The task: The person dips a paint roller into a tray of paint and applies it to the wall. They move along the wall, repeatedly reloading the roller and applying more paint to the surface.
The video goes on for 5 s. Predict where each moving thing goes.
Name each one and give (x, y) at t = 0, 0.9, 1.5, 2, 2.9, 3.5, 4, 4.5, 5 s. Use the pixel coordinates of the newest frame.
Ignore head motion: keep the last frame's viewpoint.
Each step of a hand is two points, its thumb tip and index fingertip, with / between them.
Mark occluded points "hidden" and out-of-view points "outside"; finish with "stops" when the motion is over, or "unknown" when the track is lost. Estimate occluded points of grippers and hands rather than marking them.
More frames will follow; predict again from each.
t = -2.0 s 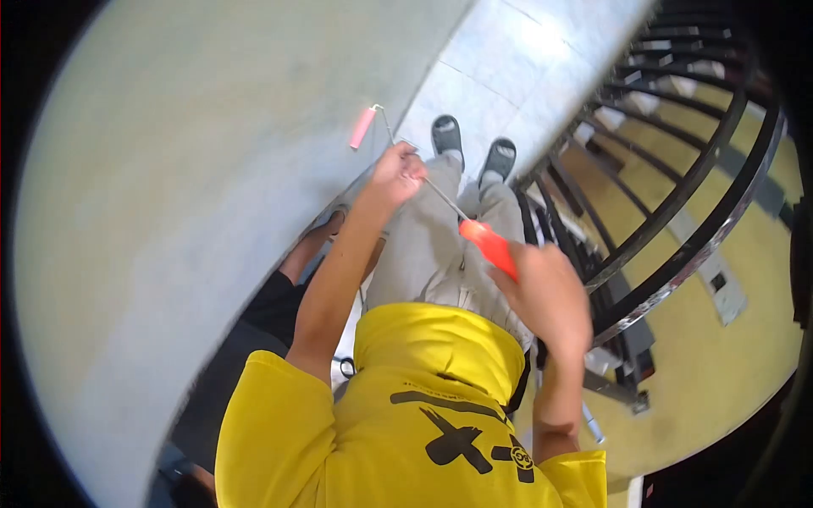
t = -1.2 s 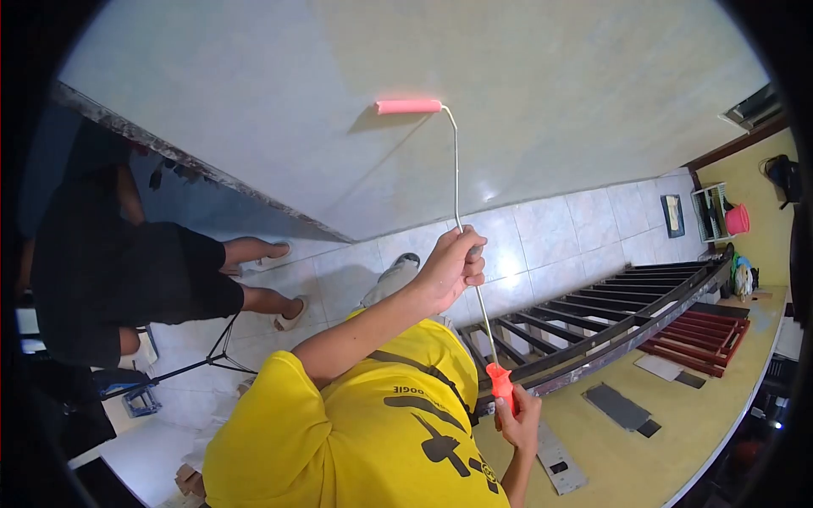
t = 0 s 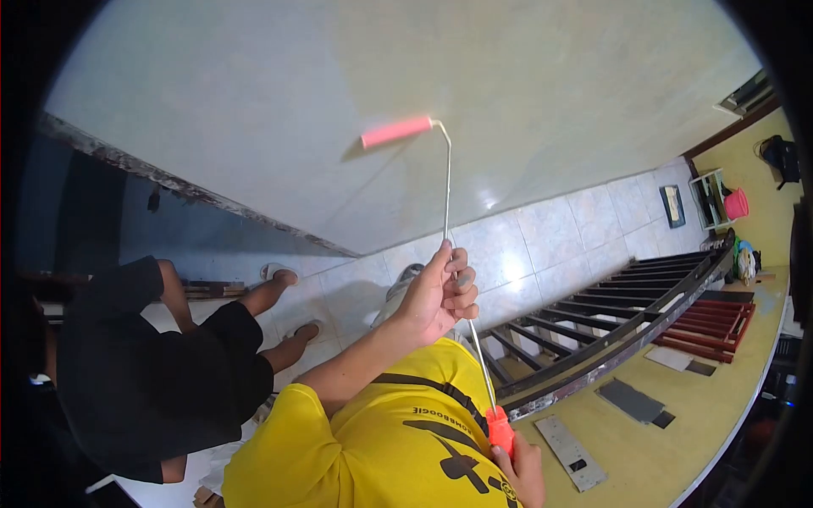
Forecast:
pink paint roller with orange handle: (447, 241) (438, 243) (448, 258) (581, 236) (710, 142) (698, 96) (650, 162) (712, 162) (731, 171)
left hand: (451, 242)/(452, 272) (438, 239)/(440, 274) (447, 246)/(449, 268) (584, 231)/(591, 251) (725, 130)/(731, 147) (718, 95)/(717, 109) (671, 157)/(671, 169) (729, 166)/(727, 170) (734, 168)/(730, 170)
right hand: (499, 448)/(499, 431) (478, 423)/(476, 429) (491, 402)/(487, 425) (559, 405)/(542, 418) (695, 239)/(687, 246) (684, 168)/(677, 173) (641, 230)/(632, 236) (682, 209)/(678, 213) (730, 207)/(728, 211)

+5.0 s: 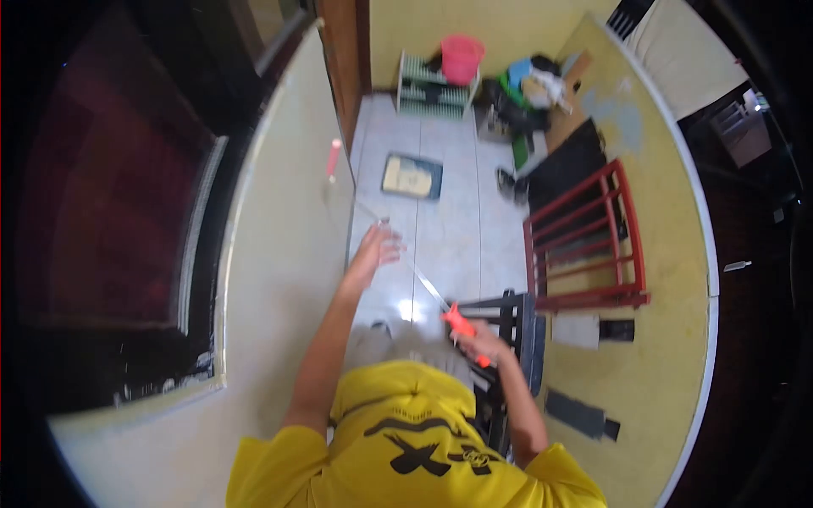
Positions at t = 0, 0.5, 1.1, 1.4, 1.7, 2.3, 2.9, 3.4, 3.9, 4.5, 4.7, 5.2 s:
pink paint roller with orange handle: (391, 239) (442, 161) (444, 140) (438, 143) (429, 151) (428, 160) (429, 166) (421, 159) (422, 158) (424, 163) (428, 165) (434, 164)
left hand: (387, 231)/(389, 223) (379, 177)/(383, 184) (388, 160)/(390, 161) (429, 174)/(427, 176) (453, 170)/(448, 172) (452, 177)/(448, 179) (450, 182)/(447, 184) (452, 185)/(449, 187) (450, 184)/(447, 186) (453, 178)/(451, 183) stops
right hand: (454, 337)/(457, 339) (485, 191)/(490, 198) (468, 145)/(469, 146) (463, 144)/(466, 145) (451, 154)/(457, 158) (455, 163)/(461, 163) (458, 168)/(465, 167) (442, 163)/(450, 166) (443, 156)/(454, 159) (446, 162)/(458, 167) (451, 163)/(463, 168) (459, 160)/(471, 162)

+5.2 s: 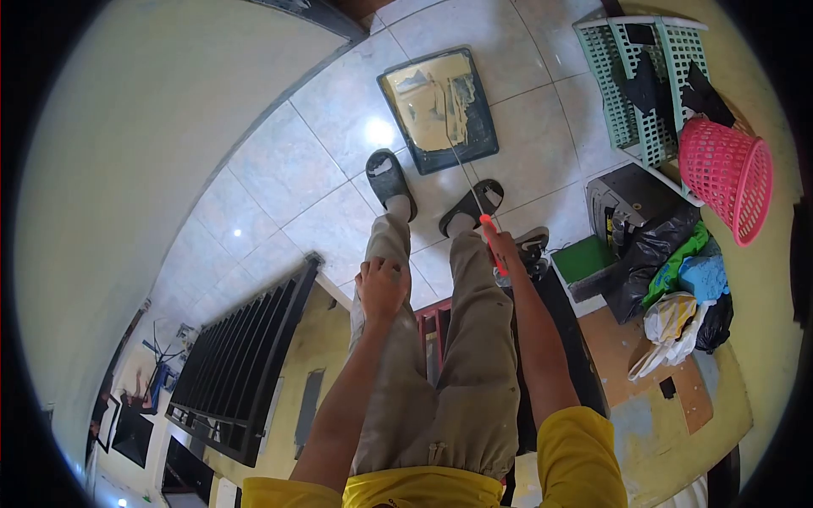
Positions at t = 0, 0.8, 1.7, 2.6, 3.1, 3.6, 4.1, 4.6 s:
pink paint roller with orange handle: (462, 169) (472, 189) (487, 208) (476, 338) (238, 409) (138, 405) (116, 392) (127, 397)
left hand: (402, 270)/(396, 267) (406, 275)/(398, 268) (403, 277)/(397, 273) (317, 435)/(312, 424) (206, 479)/(200, 477) (193, 457)/(191, 453) (166, 409)/(167, 406) (146, 398)/(148, 397)
right hand: (486, 225)/(490, 248) (488, 247)/(497, 261) (510, 281)/(508, 304) (550, 379)/(545, 401) (285, 429)/(313, 441) (147, 416)/(156, 424) (118, 394)/(118, 394) (129, 396)/(130, 396)

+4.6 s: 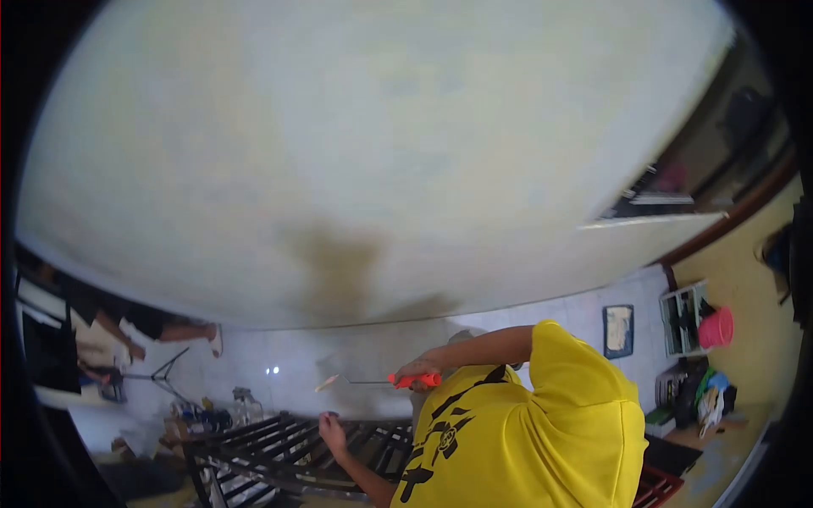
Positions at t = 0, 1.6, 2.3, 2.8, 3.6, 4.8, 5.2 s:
pink paint roller with orange handle: (368, 382) hidden (200, 397) (148, 403) (54, 327) (37, 273) (129, 289)

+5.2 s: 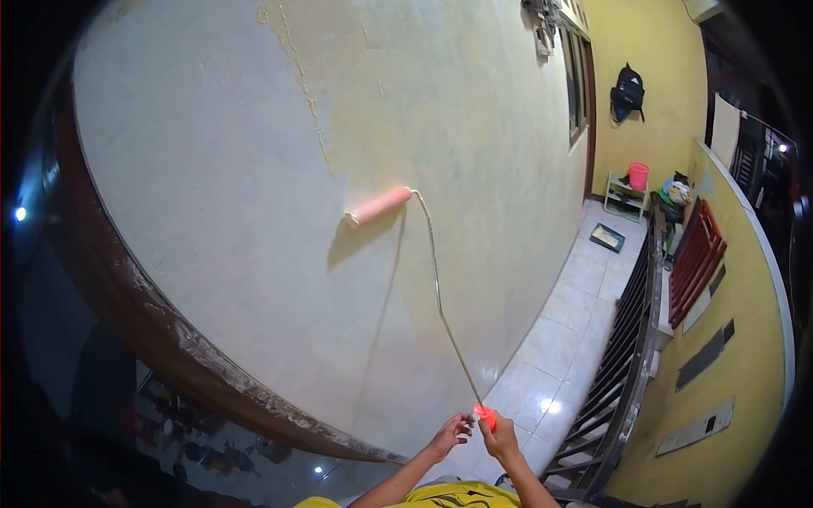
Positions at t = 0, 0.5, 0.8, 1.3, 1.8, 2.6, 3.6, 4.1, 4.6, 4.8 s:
pink paint roller with orange handle: (441, 311) (453, 196) (423, 150) (434, 346) (386, 158) (349, 157) (423, 380) (341, 149) (436, 376) (388, 237)
left hand: (460, 412)/(472, 414) (470, 230)/(480, 259) (433, 176)/(447, 204) (451, 371)/(464, 384) (403, 186)/(422, 213) (362, 188)/(390, 217) (447, 403)/(461, 411) (352, 169)/(377, 202) (456, 398)/(469, 408) (419, 278)/(441, 300)
right hand: (483, 420)/(482, 413) (521, 328)/(511, 353) (482, 282)/(489, 315) (476, 417)/(480, 430) (454, 294)/(464, 318) (436, 297)/(448, 330) (475, 434)/(476, 445) (423, 289)/(433, 325) (482, 431)/(486, 445) (465, 343)/(470, 364)

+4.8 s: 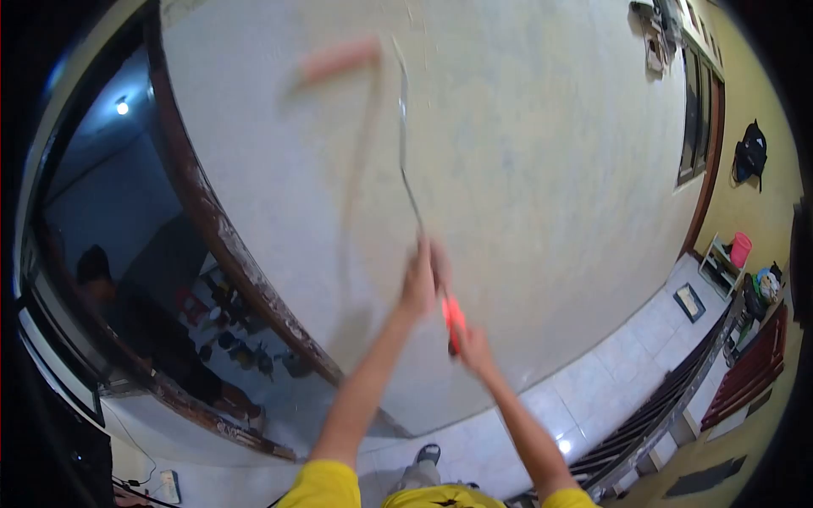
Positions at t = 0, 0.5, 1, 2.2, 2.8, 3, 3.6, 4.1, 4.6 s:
pink paint roller with orange handle: (413, 203) (451, 298) (451, 221) (336, 123) (309, 232) (263, 115) (390, 337) (313, 196) (406, 365)
left hand: (420, 247)/(436, 275) (450, 332)/(458, 350) (453, 259)/(462, 285) (339, 146)/(359, 177) (331, 275)/(349, 302) (261, 129)/(274, 159) (398, 371)/(410, 387) (315, 235)/(325, 261) (404, 394)/(412, 411)
right hand: (455, 328)/(454, 351) (459, 390)/(454, 404) (469, 343)/(465, 369) (386, 267)/(386, 301) (386, 355)/(394, 376) (315, 263)/(318, 300) (423, 420)/(422, 433) (356, 330)/(360, 357) (428, 436)/(427, 447)

